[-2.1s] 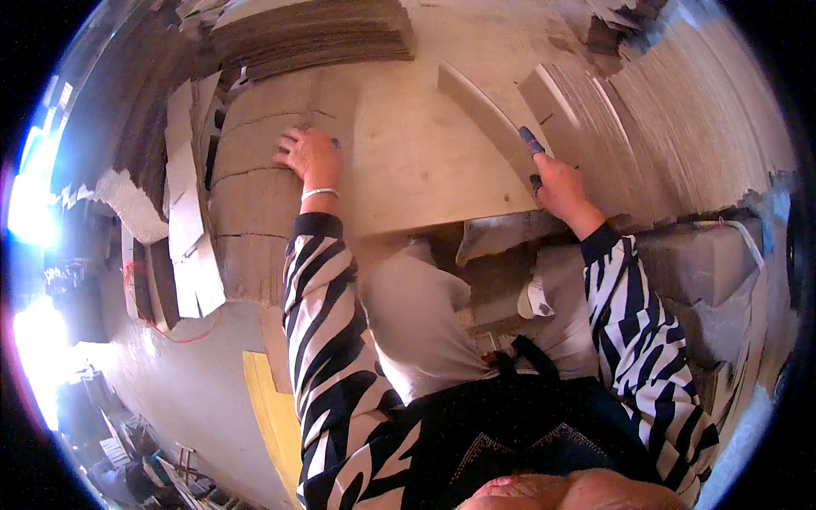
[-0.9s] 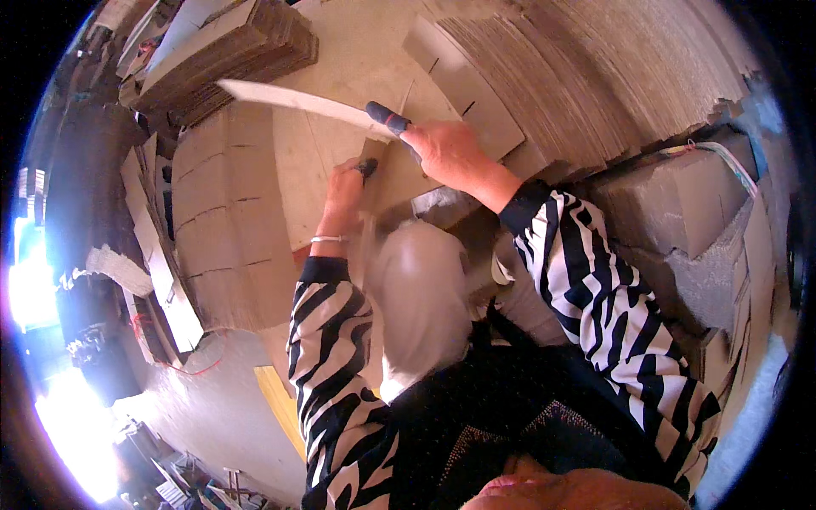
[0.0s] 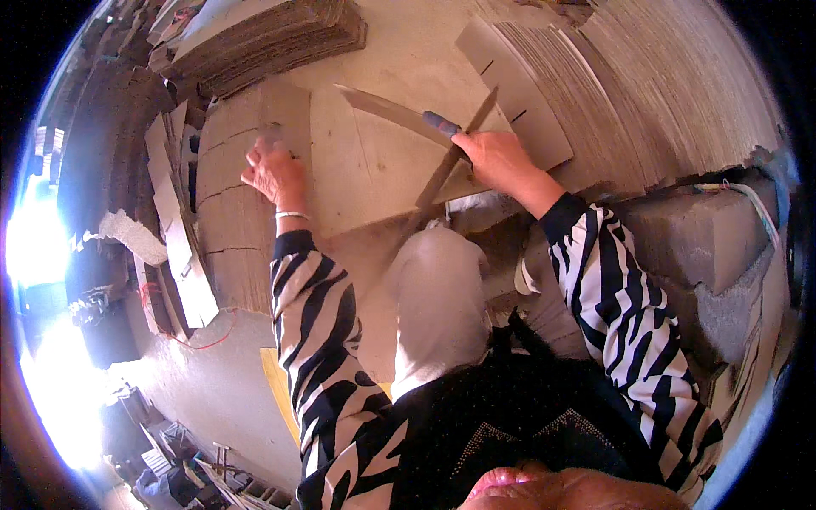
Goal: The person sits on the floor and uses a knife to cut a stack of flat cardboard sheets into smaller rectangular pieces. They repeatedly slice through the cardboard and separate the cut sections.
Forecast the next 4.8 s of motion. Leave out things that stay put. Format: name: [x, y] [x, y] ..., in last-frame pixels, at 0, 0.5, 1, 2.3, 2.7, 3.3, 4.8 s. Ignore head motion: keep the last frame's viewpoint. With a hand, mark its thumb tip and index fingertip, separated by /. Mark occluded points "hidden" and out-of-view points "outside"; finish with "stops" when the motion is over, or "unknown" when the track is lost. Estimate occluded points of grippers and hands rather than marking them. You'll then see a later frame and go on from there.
short two-slot cardboard strip: [421, 124] [419, 120] [418, 107] [421, 55] [434, 53] [436, 48] [439, 58]
long three-slot cardboard strip: [433, 189] [442, 178] [420, 176] [403, 135] [413, 131] [422, 131] [420, 143]
long three-slot cardboard strip: hidden [376, 153] [372, 160] [369, 107] [360, 113] [352, 115] [360, 116]
short two-slot cardboard strip: hidden hidden hidden [358, 135] [366, 147] [375, 148] [380, 168]
left hand: [300, 153]/[290, 146] [369, 138]/[377, 133] [333, 190]/[323, 167] [351, 171]/[348, 163] [330, 156]/[326, 148] [389, 189]/[393, 175] [313, 178]/[310, 162]
right hand: [482, 152]/[464, 137] [473, 149]/[457, 137] [463, 115]/[458, 95] [429, 159]/[406, 122] [429, 162]/[408, 145] [464, 188]/[442, 172] [438, 192]/[421, 179]

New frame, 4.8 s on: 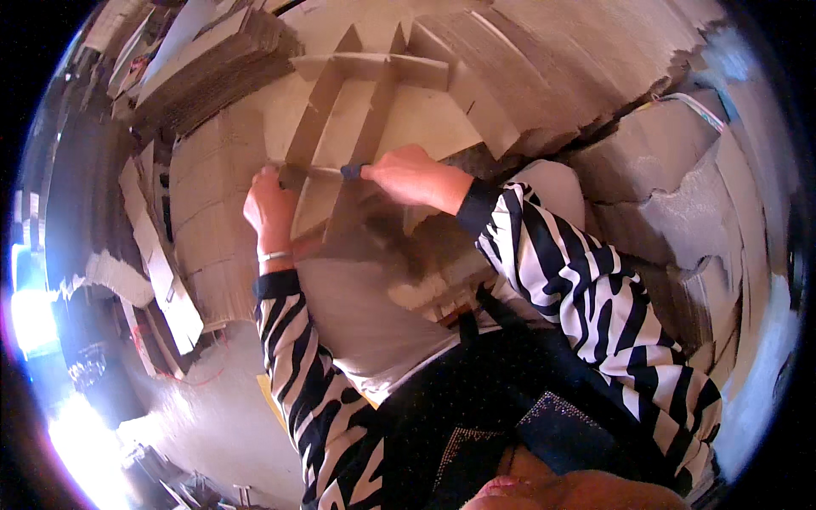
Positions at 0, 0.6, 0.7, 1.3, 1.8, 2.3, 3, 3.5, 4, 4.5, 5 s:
short two-slot cardboard strip: [370, 66] [366, 71] [328, 70] [363, 69] [394, 69] [376, 70] [367, 68] [370, 68] hidden hidden hidden
long three-slot cardboard strip: [365, 147] [371, 152] [379, 152] [369, 178] [377, 173] [371, 176] [366, 177] [365, 178] [366, 174] [360, 148] hidden
long three-slot cardboard strip: [307, 131] [319, 134] [327, 131] [314, 159] [323, 151] [315, 155] [308, 158] [309, 158] [308, 160] [344, 144] hidden
short two-slot cardboard strip: [329, 173] [343, 192] [348, 190] [338, 210] [348, 200] [341, 202] [337, 204] [336, 205] [335, 206] hidden hidden
short two-slot cardboard strip: hidden [374, 30] [374, 42] [383, 83] [383, 83] [383, 83] [383, 83] [383, 83] [365, 67] [329, 65] [363, 84]
short two-slot cardboard strip: hidden hidden hidden [397, 56] [360, 113] [344, 113] [339, 121] [345, 128] [356, 139] hidden hidden
left hand: [273, 193]/[269, 179] [297, 169]/[296, 165] [293, 175]/[292, 172] [298, 181]/[299, 177] [300, 178]/[300, 174] [297, 176]/[296, 171] [291, 178]/[289, 170] [296, 178]/[295, 172] [265, 195]/[264, 202] [352, 166]/[342, 138] [134, 257]/[121, 241]
right hand: [383, 185]/[367, 176] [459, 76]/[451, 57] [427, 83]/[417, 60] [411, 67]/[409, 42] [413, 126]/[389, 109] [414, 123]/[386, 109] [395, 140]/[374, 131] [398, 143]/[388, 135] [431, 60]/[434, 56] [409, 69]/[401, 78] [433, 89]/[431, 80]

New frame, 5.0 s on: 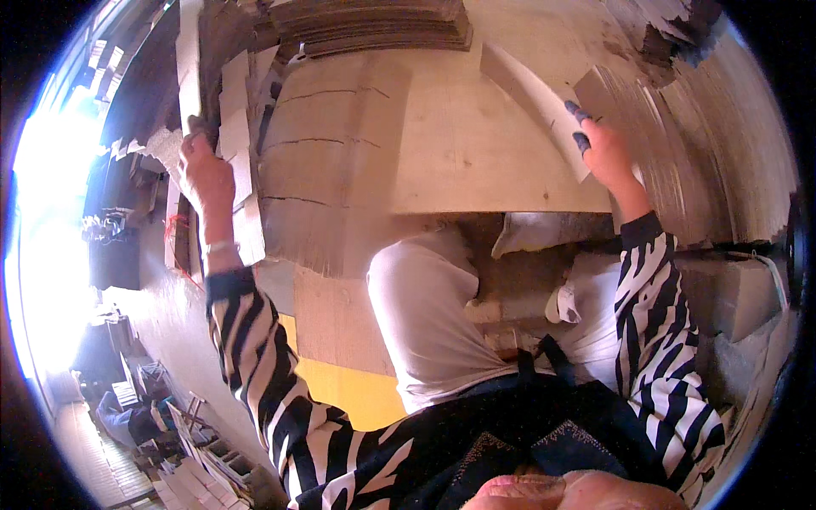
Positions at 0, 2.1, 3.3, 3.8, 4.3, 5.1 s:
short two-slot cardboard strip: [538, 102] [494, 109] [502, 123] [514, 127] [524, 115] [468, 119]
long three-slot cardboard strip: hidden [475, 180] [486, 183] [500, 193] [510, 189] [495, 176]
left hand: [217, 156]/[209, 133] [475, 158]/[483, 160] [493, 166]/[492, 162] [486, 315]/[491, 272] [464, 219]/[471, 185] [415, 142]/[414, 139]
right hand: [586, 135]/[587, 126] [546, 157]/[537, 145] [558, 164]/[541, 148] [554, 164]/[540, 136] [556, 157]/[544, 133] [526, 158]/[518, 151]

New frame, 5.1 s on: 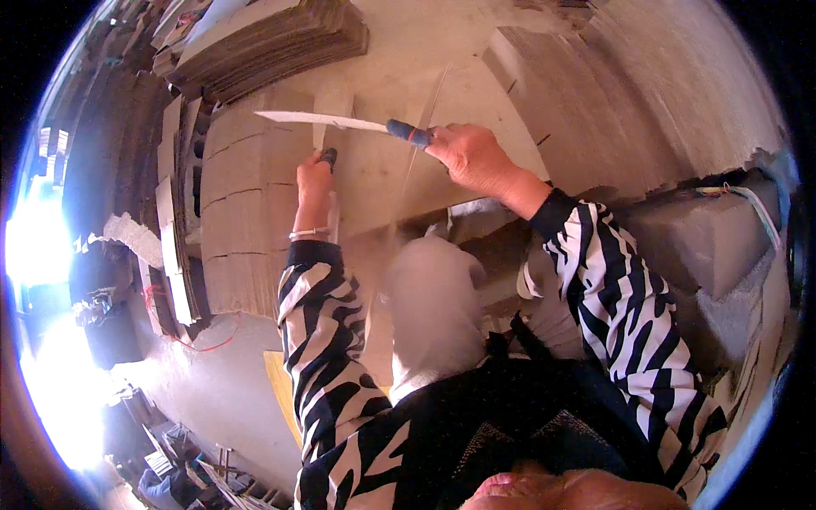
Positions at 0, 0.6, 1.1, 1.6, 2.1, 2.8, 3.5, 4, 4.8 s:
short two-slot cardboard strip: [370, 126] [387, 121] [411, 118] [419, 108] [411, 58] [432, 56] [416, 57] [412, 57] [425, 50]
long three-slot cardboard strip: [408, 178] [417, 181] [420, 191] [413, 191] [408, 162] [396, 183] [397, 197] [396, 185] [418, 144]
long three-slot cardboard strip: [321, 172] [331, 170] [365, 180] [365, 170] [370, 154] [350, 167] [348, 178] [340, 182] [342, 136]
short two-slot cardboard strip: hidden hidden hidden [548, 100] [469, 30] [366, 88] [381, 142] [369, 150] [381, 155]
left hand: [334, 160]/[334, 157] [331, 156]/[343, 150] [356, 146]/[360, 137] [329, 315]/[314, 293] [346, 211]/[337, 196] [341, 215]/[336, 200] [340, 207]/[335, 193] [361, 219]/[350, 203] [401, 211]/[396, 208]
right hand: [438, 150]/[427, 144] [454, 141]/[445, 135] [465, 131]/[453, 124] [578, 149]/[582, 106] [531, 88]/[537, 68] [447, 93]/[458, 88] [446, 146]/[433, 127] [439, 152]/[417, 143] [459, 174]/[441, 164]

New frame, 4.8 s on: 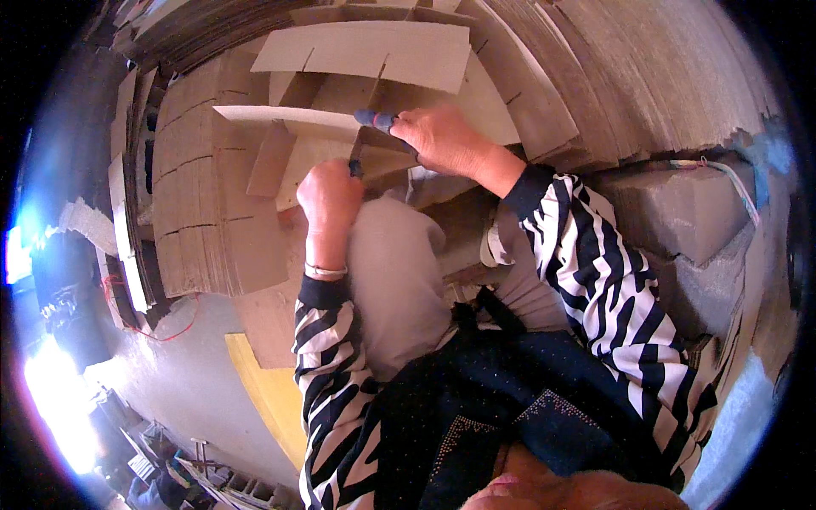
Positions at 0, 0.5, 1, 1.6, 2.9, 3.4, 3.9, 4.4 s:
short two-slot cardboard strip: [380, 14] [367, 8] [378, 13] [377, 16] [382, 18] [381, 26] [381, 35] hidden
long three-slot cardboard strip: [370, 108] [362, 106] [367, 116] [368, 123] [376, 128] [382, 132] [375, 142] [390, 102]
long three-slot cardboard strip: [291, 105] [293, 107] [302, 106] [298, 115] [308, 106] [314, 110] [309, 117] [382, 101]
short two-slot cardboard strip: [331, 120] [321, 124] [333, 133] [335, 141] [343, 154] [346, 161] [339, 173] hidden
short two-slot cardboard strip: [363, 51] [363, 51] [363, 51] [362, 54] [358, 65] [365, 84] [365, 98] hidden
short two-slot cardboard strip: hidden hidden hidden hidden [395, 34] [395, 34] [441, 19] [367, 54]
left hand: [353, 179]/[347, 177] [280, 157]/[273, 154] [270, 157]/[263, 148] [355, 106]/[360, 74] [296, 130]/[291, 124] [296, 134]/[292, 127] [277, 136]/[271, 121] [400, 146]/[375, 111]
right hand: [414, 136]/[395, 126] [408, 138]/[391, 133] [417, 109]/[399, 98] [420, 69]/[426, 41] [438, 86]/[419, 76] [432, 103]/[409, 92] [466, 31]/[474, 23] [428, 58]/[417, 64]

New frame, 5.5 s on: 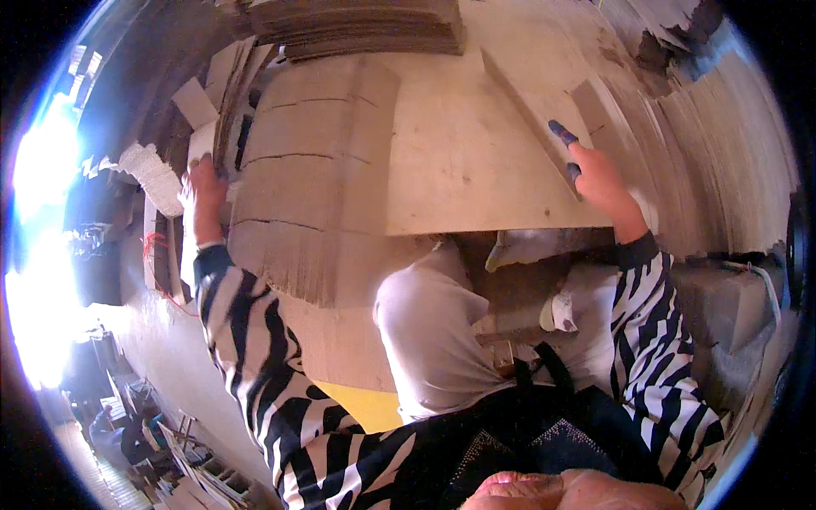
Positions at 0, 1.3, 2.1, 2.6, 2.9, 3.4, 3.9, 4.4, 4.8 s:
short two-slot cardboard strip: [529, 121] [474, 126] [485, 134] [476, 135] [482, 127] [503, 127] [524, 95] stops
long three-slot cardboard strip: hidden [457, 192] [485, 205] [484, 196] [473, 198] [477, 198] [455, 194] [477, 177] [493, 160]
long three-slot cardboard strip: hidden hidden hidden [415, 162] [430, 175] [442, 170] [432, 172] [426, 150] [438, 130]
short two-slot cardboard strip: hidden hidden hidden hidden hidden [613, 124] [474, 137] [466, 153] [456, 163]
left hand: [225, 180]/[216, 154] [468, 174]/[465, 175] [375, 150]/[368, 143] [419, 149]/[425, 143] [435, 161]/[428, 138] [359, 288]/[353, 265] [414, 187]/[408, 178] [395, 185]/[387, 178] [456, 215]/[454, 206]
right hand: [578, 170]/[572, 152] [527, 175]/[514, 160] [536, 176]/[526, 165] [535, 180]/[515, 158] [536, 161]/[527, 146] [620, 173]/[627, 147] [526, 171]/[523, 135] [512, 175]/[502, 160] [508, 193]/[484, 169]

